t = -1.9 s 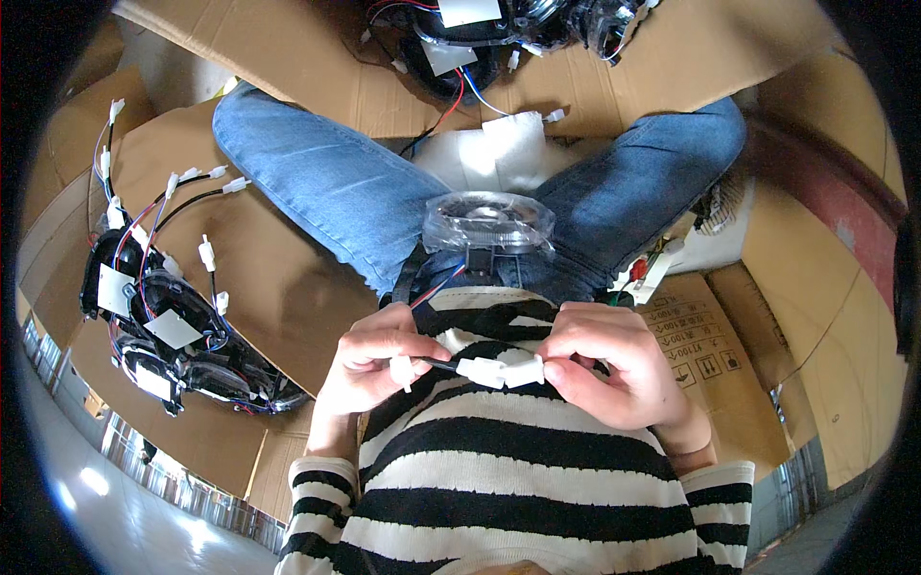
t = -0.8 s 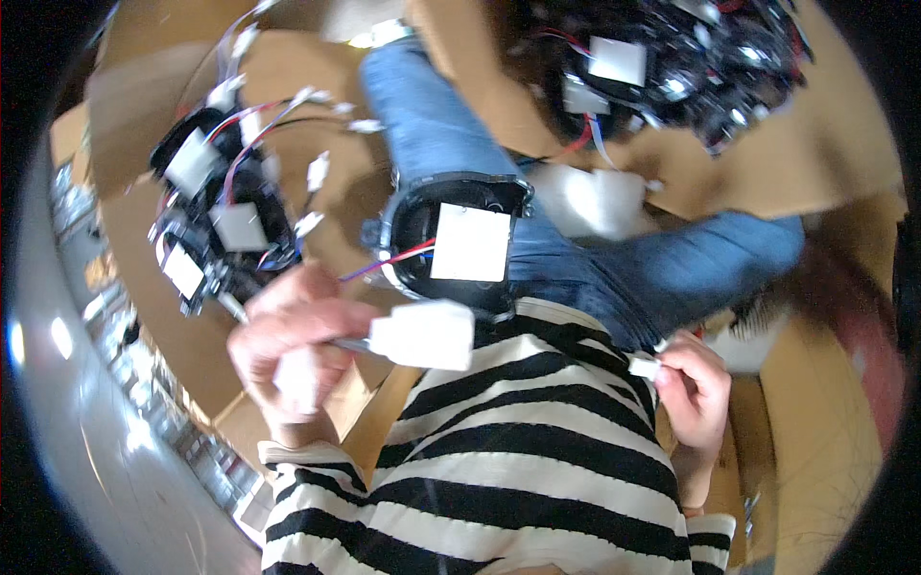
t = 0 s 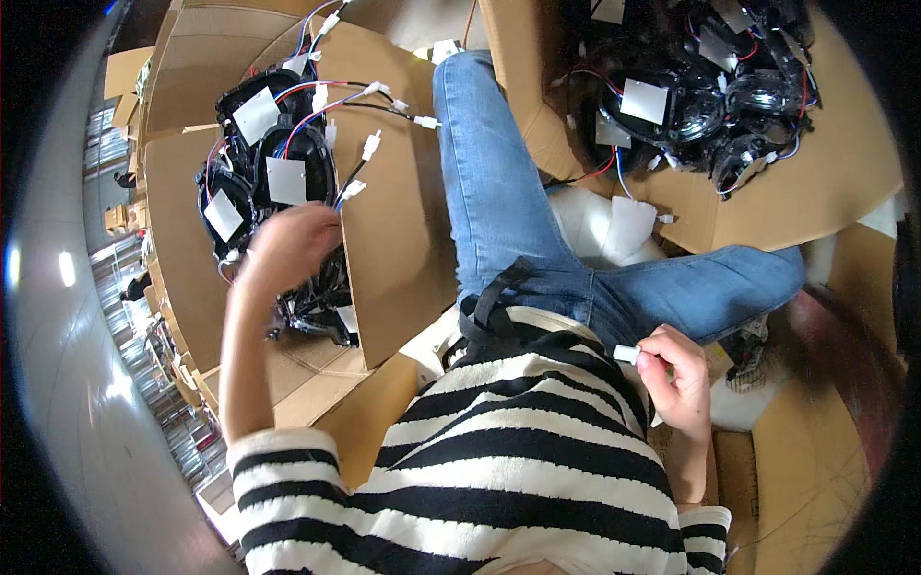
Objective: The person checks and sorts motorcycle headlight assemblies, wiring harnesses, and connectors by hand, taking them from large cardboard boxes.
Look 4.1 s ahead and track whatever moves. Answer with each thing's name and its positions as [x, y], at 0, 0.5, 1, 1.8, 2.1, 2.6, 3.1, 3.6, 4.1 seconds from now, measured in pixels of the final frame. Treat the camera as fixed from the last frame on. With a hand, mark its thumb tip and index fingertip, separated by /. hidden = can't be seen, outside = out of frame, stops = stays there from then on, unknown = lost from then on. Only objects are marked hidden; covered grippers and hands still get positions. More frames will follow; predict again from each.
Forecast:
white test connector with lead: [626, 354] [622, 326] [620, 281] [646, 305] [657, 326] [657, 324] [653, 320] [671, 307] [671, 296]
large cardboard box flap: [396, 208] [401, 169] [391, 152] [318, 183] [302, 147] stops
clear-lens black headlight with wires: [651, 105] [651, 105] [651, 105] [651, 105] [651, 105] [651, 105] [651, 105] [659, 120] [678, 88]
left hand: [328, 233]/[334, 222] [455, 177]/[463, 181] [477, 208]/[487, 192] [216, 236]/[200, 259] [245, 100]/[236, 117] unknown
right hand: [639, 355]/[642, 356] [635, 332]/[635, 332] [634, 289]/[636, 287] [663, 308]/[661, 308] [671, 330]/[668, 328] [669, 335]/[664, 332] [665, 330]/[660, 331] [677, 323]/[673, 322] [681, 302]/[680, 303]

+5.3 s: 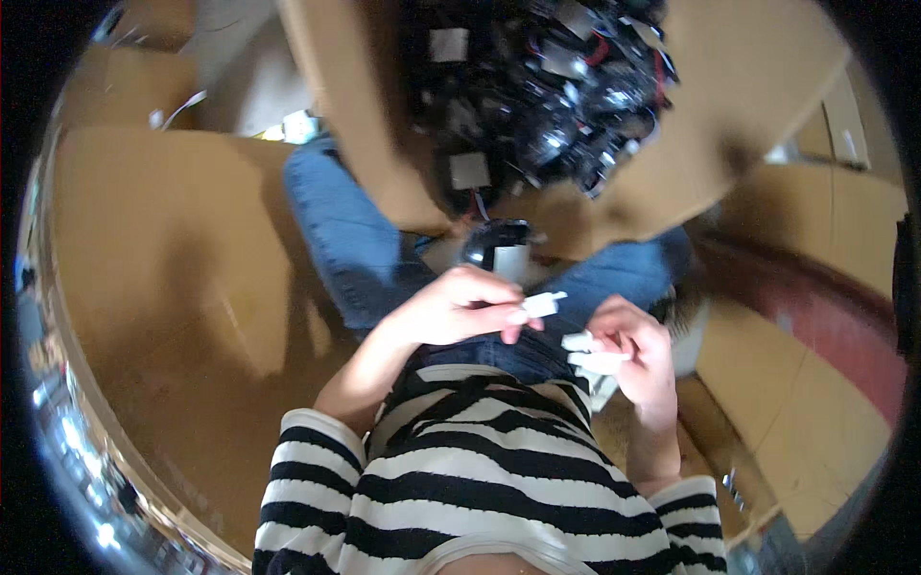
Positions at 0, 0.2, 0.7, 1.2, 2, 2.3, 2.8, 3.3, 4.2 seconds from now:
white test connector with lead: [577, 342] [575, 340] [577, 341] [595, 335] [626, 369] [628, 346] [691, 341] [635, 352] [606, 351]
clear-lens black headlight with wires: [498, 253] [509, 263] [512, 246] [504, 246] [534, 239] [558, 241] [650, 237] [41, 309] hidden
left hand: [526, 317]/[516, 332] [528, 338]/[524, 348] [530, 333]/[558, 305] [545, 330]/[576, 301] [535, 307]/[547, 298] [538, 309]/[548, 300] [545, 274]/[546, 252] unknown
right hand: [589, 344]/[591, 336] [587, 338]/[590, 334] [588, 347]/[589, 349] [600, 338]/[607, 344] [636, 370]/[639, 364] [636, 352]/[641, 349] [691, 346]/[692, 349] [646, 353]/[646, 354] [615, 357]/[620, 358]

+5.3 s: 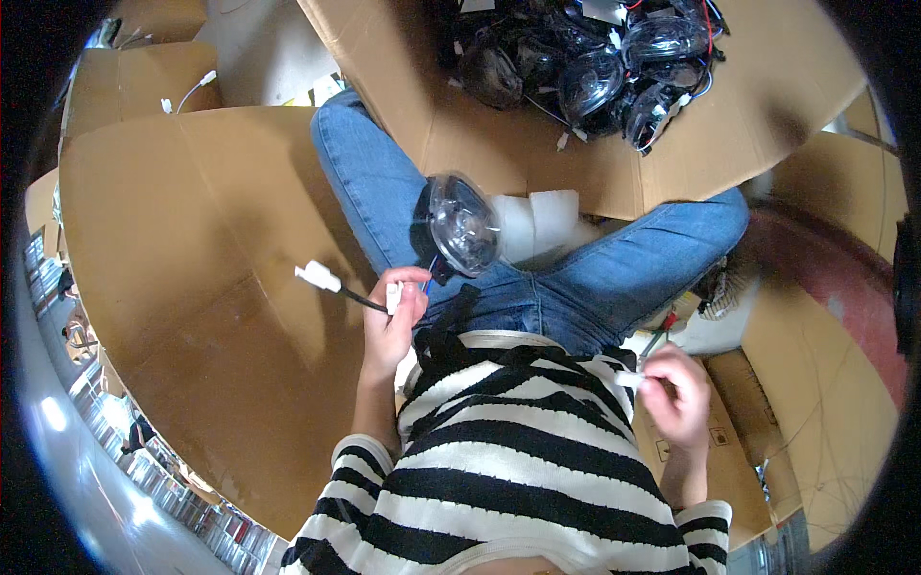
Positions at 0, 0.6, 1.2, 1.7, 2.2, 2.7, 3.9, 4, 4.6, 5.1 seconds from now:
white test connector with lead: [629, 379] [480, 312] [468, 316] [492, 326] [499, 331] [504, 328] [499, 237] [496, 241] [633, 227] [618, 244]
clear-lens black headlight with wires: [460, 224] [466, 221] [468, 222] [457, 233] [463, 232] [470, 226] [470, 237] [466, 238] [480, 207] [477, 220]
left hand: [412, 281]/[426, 278] [417, 299]/[437, 326] [436, 310]/[442, 332] [420, 316]/[436, 316] [427, 331]/[441, 312] [441, 339]/[454, 324] [442, 256]/[423, 239] [454, 246]/[425, 230] [421, 266]/[408, 204] [419, 313]/[390, 217]
right hand: [640, 382]/[647, 377] [501, 313]/[504, 308] [484, 323]/[501, 317] [511, 334]/[522, 332] [519, 334]/[521, 329] [524, 329]/[528, 325] [509, 241]/[503, 246] [508, 244]/[502, 249] [639, 228]/[624, 227] [630, 247]/[613, 248]

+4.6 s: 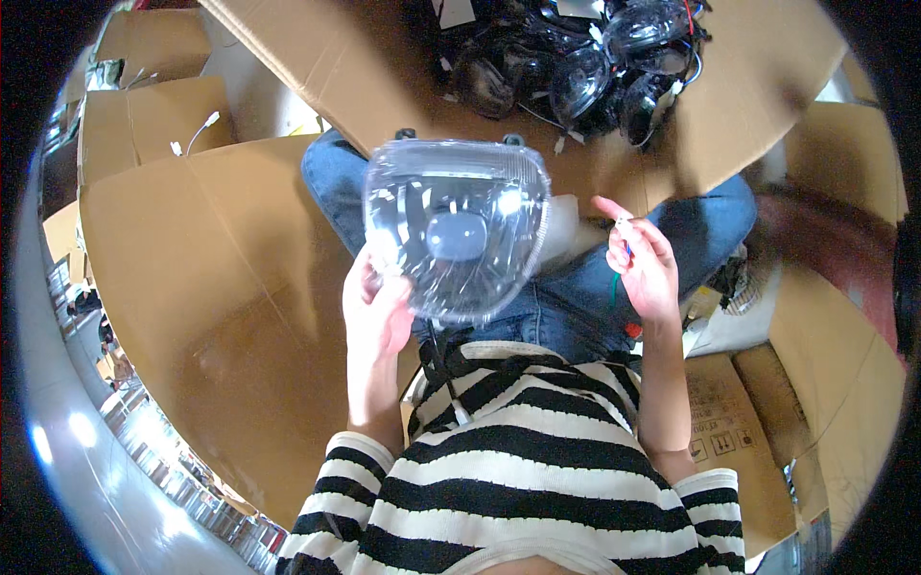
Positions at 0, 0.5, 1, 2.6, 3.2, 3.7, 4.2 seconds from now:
white test connector with lead: [623, 229] [608, 248] [601, 253] [605, 253] [612, 276] [640, 305] [650, 275]
clear-lens black headlight with wires: [455, 227] [443, 242] [425, 245] [88, 425] hidden hidden hidden
clear-lens black headlight with wires: [646, 109] [646, 109] [646, 109] [646, 109] [646, 109] [623, 94] [604, 98]
left hand: [401, 289]/[390, 230] [392, 334]/[369, 246] [412, 361]/[350, 257] [139, 495]/[107, 453] [300, 206]/[317, 149] [625, 146]/[627, 138] [619, 122]/[628, 115]
right hand: [630, 229]/[614, 229] [620, 250]/[604, 253] [613, 258]/[600, 262] [618, 257]/[605, 269] [629, 281]/[613, 287] [649, 315]/[637, 313] [659, 284]/[642, 288]

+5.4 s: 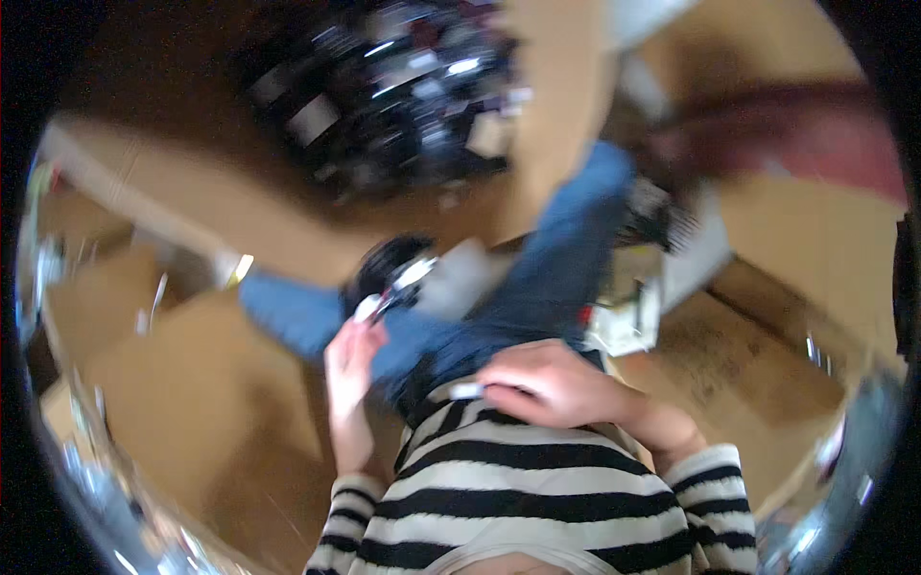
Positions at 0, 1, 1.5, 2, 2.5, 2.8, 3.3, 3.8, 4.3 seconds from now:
white test connector with lead: [466, 390] [407, 400] [412, 393] [423, 383] [455, 361] [449, 376] [456, 376] [527, 344] [502, 290]
clear-lens black headlight with wires: [389, 280] [393, 338] [398, 335] [399, 333] [402, 324] [399, 322] [396, 320] [236, 306] [180, 553]
left hand: [360, 327]/[375, 320] [390, 423]/[404, 436] [399, 421]/[409, 435] [402, 419]/[417, 421] [390, 408]/[399, 400] [384, 406]/[401, 408] [403, 409]/[414, 407] unknown
right hand: [485, 398]/[483, 387] [424, 395]/[425, 388] [431, 393]/[436, 384] [444, 372]/[438, 368] [471, 353]/[466, 349] [465, 366]/[462, 361] [473, 367]/[474, 362] [540, 341]/[539, 337] [517, 287]/[523, 283]

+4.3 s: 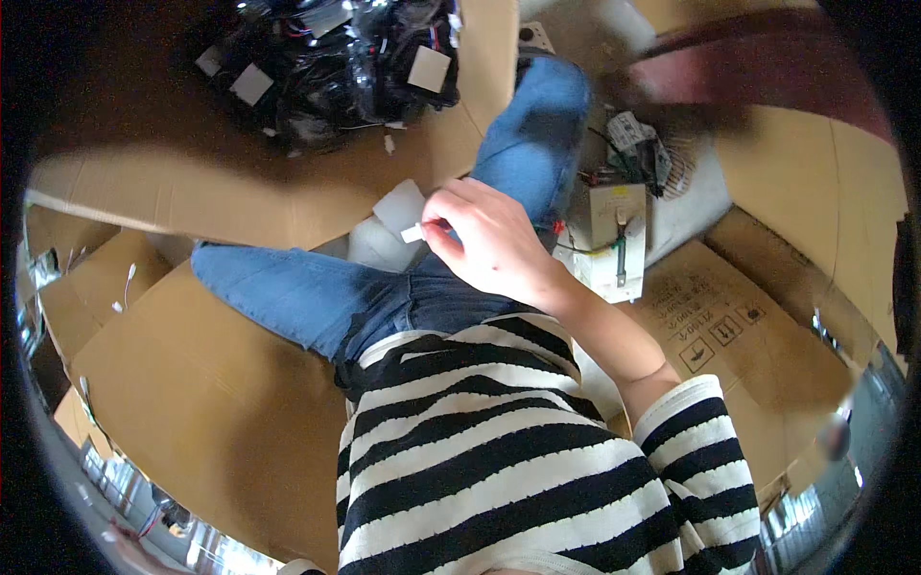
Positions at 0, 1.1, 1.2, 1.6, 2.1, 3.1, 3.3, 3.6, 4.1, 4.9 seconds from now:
white test connector with lead: [413, 233] [431, 214] [431, 210] [430, 201] [435, 224] [393, 287] [383, 297] [384, 293] [393, 266] [423, 254]
small oval headlight with wires: [314, 121] [316, 112] [318, 114] [312, 124] [369, 178] [329, 192] stops
left hand: [101, 492]/[99, 484] [345, 140]/[348, 132] [346, 138]/[349, 132] [328, 161]/[331, 161] [338, 212]/[339, 180] [365, 239]/[356, 231] [382, 250]/[379, 235] [389, 253]/[382, 231] [385, 244]/[372, 224] [371, 265]/[382, 252]
right hand: [433, 229]/[438, 224] [450, 220]/[454, 211] [450, 214]/[455, 206] [448, 206]/[452, 196] [457, 227]/[457, 217] [414, 283]/[414, 274] [402, 291]/[401, 286] [399, 293]/[403, 288] [409, 270]/[410, 262] [437, 250]/[442, 253]

